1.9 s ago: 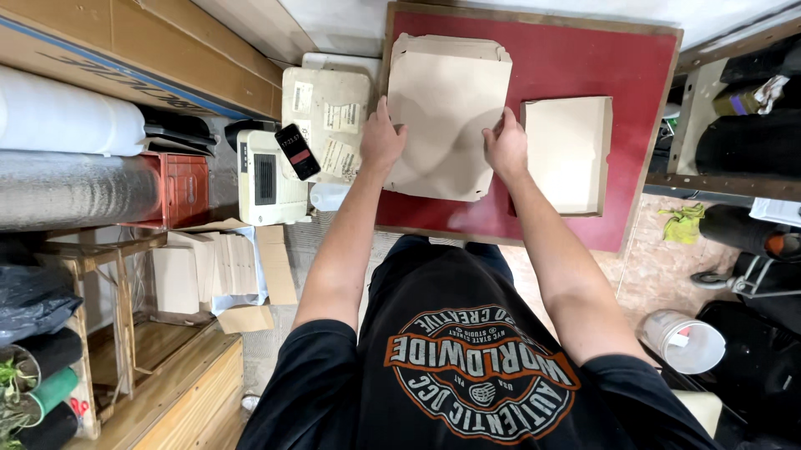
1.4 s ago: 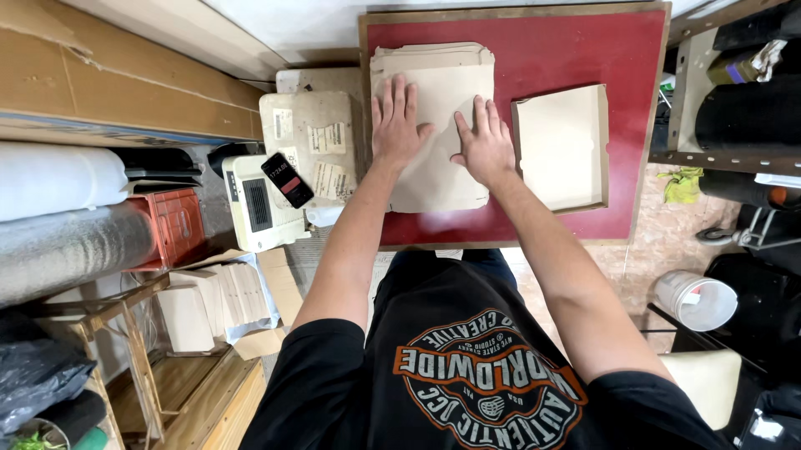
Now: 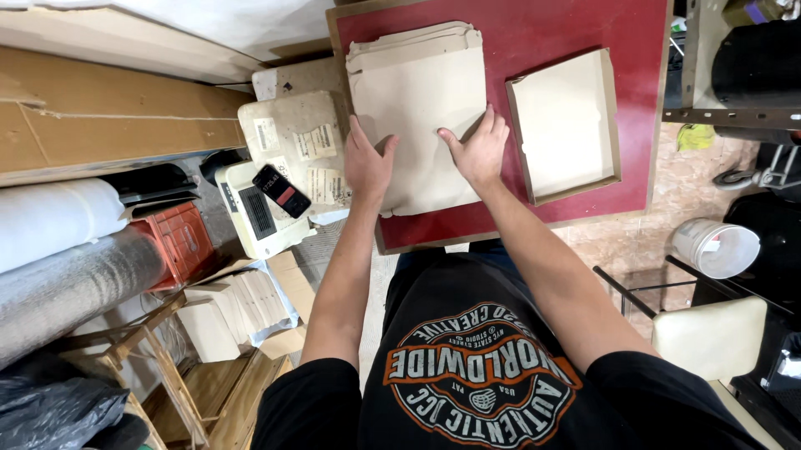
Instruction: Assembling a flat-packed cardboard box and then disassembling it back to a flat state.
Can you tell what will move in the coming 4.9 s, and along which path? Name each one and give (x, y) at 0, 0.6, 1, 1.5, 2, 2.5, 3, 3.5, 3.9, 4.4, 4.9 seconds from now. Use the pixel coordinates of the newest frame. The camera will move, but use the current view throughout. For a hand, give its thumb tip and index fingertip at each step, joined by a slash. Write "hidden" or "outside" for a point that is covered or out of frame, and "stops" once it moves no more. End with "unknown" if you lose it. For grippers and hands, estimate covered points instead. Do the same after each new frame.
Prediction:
cardboard box tray with fold-up sides: (564, 126) (564, 126) (564, 126) (564, 126) (564, 126) (549, 126) (596, 161) (719, 222) (748, 251) (728, 293) (701, 272)
left hand: (397, 136)/(350, 117) (392, 137)/(370, 147) (396, 125)/(369, 146) (402, 133)/(370, 149) (396, 138)/(343, 137) (496, 149)/(479, 131) (569, 89)/(567, 64) (668, 123)/(670, 98) (692, 142)/(672, 121) (688, 197)/(668, 180) (619, 187)/(613, 167)
right hand: (436, 133)/(491, 104) (454, 125)/(482, 126) (451, 126)/(478, 132) (450, 135)/(485, 131) (477, 121)/(498, 104) (587, 121)/(586, 109) (640, 104)/(634, 114) (706, 117)/(683, 124) (738, 146)/(723, 153) (759, 176)/(770, 177) (800, 200)/outside

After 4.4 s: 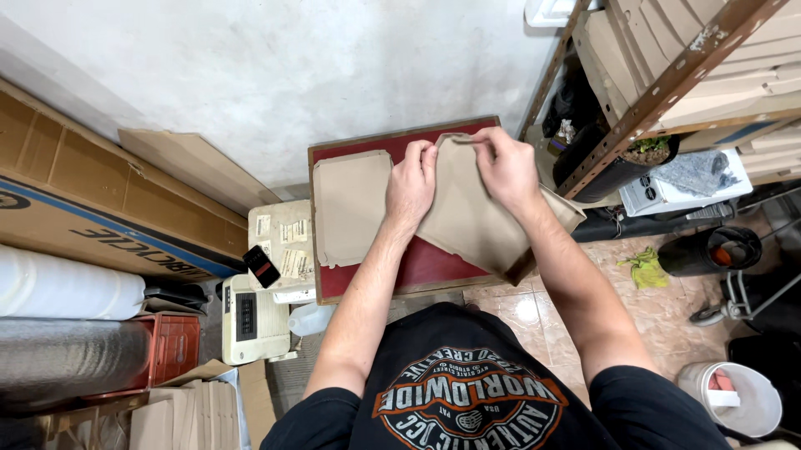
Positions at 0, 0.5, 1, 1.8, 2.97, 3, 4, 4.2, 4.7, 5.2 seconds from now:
cardboard box tray with fold-up sides: (486, 212) (481, 214) (499, 235) (509, 226) (504, 181) (503, 188) (544, 212) (541, 215) (537, 210) (522, 203)
left hand: (432, 149)/(432, 151) (416, 164)/(416, 158) (455, 157)/(453, 152) (454, 144)/(452, 150) (422, 150)/(422, 147) (427, 150)/(426, 147) (465, 154)/(463, 154) (467, 157)/(462, 155) (471, 157)/(466, 158) (460, 153)/(456, 152)
right hand: (479, 147)/(473, 139) (527, 169)/(543, 147) (485, 158)/(474, 157) (499, 146)/(487, 150) (564, 121)/(568, 116) (557, 121)/(558, 120) (490, 153)/(483, 156) (487, 157)/(482, 159) (492, 158)/(482, 161) (523, 141)/(515, 143)

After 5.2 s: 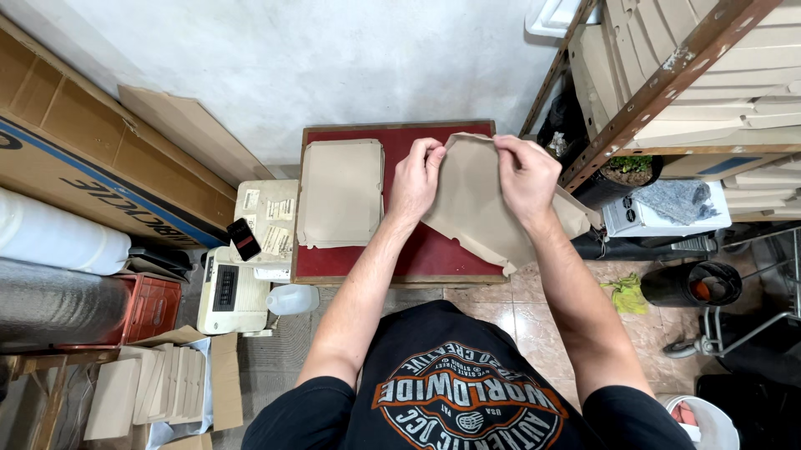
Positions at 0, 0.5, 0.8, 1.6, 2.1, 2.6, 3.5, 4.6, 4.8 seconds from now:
cardboard box tray with fold-up sides: (493, 204) (484, 187) (474, 195) (471, 215) (470, 216) (470, 216) (472, 209) (443, 171) (444, 189)
left hand: (441, 148)/(438, 147) (412, 148)/(409, 137) (408, 141)/(407, 135) (438, 163)/(428, 149) (433, 156)/(426, 146) (434, 162)/(425, 151) (438, 157)/(434, 144) (419, 189)/(382, 156) (411, 202)/(384, 173)
right hand: (502, 144)/(494, 144) (546, 136)/(550, 134) (547, 140)/(563, 121) (454, 158)/(448, 160) (453, 160)/(448, 161) (450, 161)/(445, 162) (473, 153)/(458, 158) (485, 214)/(491, 191) (482, 198)/(492, 173)

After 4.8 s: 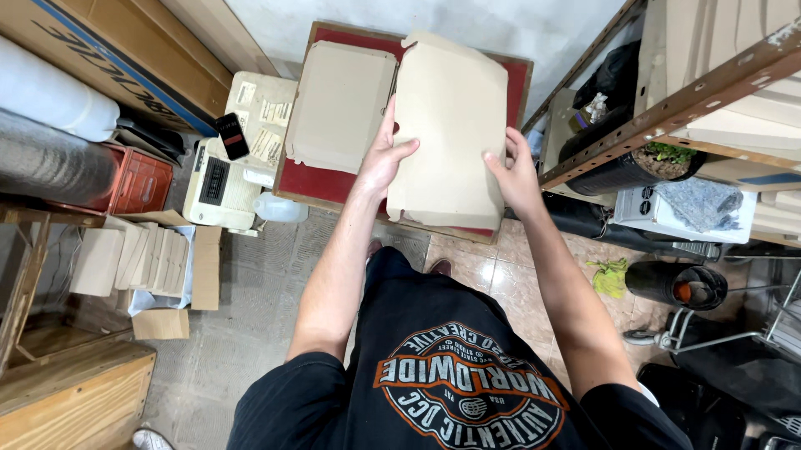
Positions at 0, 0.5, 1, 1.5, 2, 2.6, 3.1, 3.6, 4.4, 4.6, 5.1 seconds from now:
cardboard box tray with fold-up sides: (449, 134) (380, 132) (348, 107) (353, 119) (353, 115) (353, 112) (354, 120) (349, 104) (340, 96) stops
left hand: (410, 139)/(388, 98) (339, 140)/(319, 102) (311, 107)/(300, 79) (357, 105)/(348, 76) (365, 68)/(350, 55) (363, 81)/(351, 56) (331, 121)/(308, 120) (333, 97)/(309, 108) (359, 81)/(356, 85) (415, 106)/(431, 111) (557, 308)/(545, 291)
right hand: (487, 154)/(508, 127) (418, 147)/(416, 122) (375, 127)/(378, 103) (377, 153)/(378, 123) (339, 192)/(332, 137) (332, 191)/(328, 129) (370, 145)/(403, 142) (362, 120)/(394, 131) (371, 102)/(370, 99) (384, 115)/(398, 110) (517, 274)/(528, 269)

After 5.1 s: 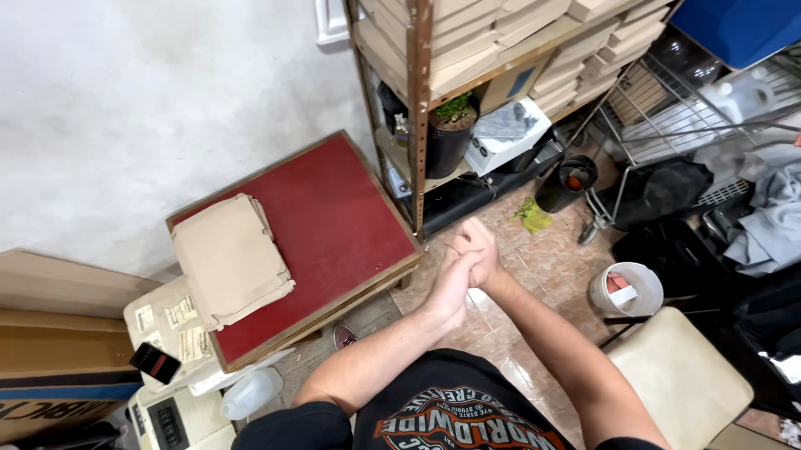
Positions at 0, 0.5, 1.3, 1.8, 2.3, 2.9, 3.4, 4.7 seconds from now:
closed shallow cardboard box: hidden outside outside outside outside outside outside (666, 15)
left hand: (486, 249)/(473, 249) (654, 273)/(603, 211) (628, 78)/(646, 83) (612, 27)/(612, 29) outside outside (639, 4)/outside outside
right hand: (445, 254)/(450, 245) (600, 205)/(559, 212) (632, 95)/(624, 87) outside outside outside outside (763, 20)/(761, 5)

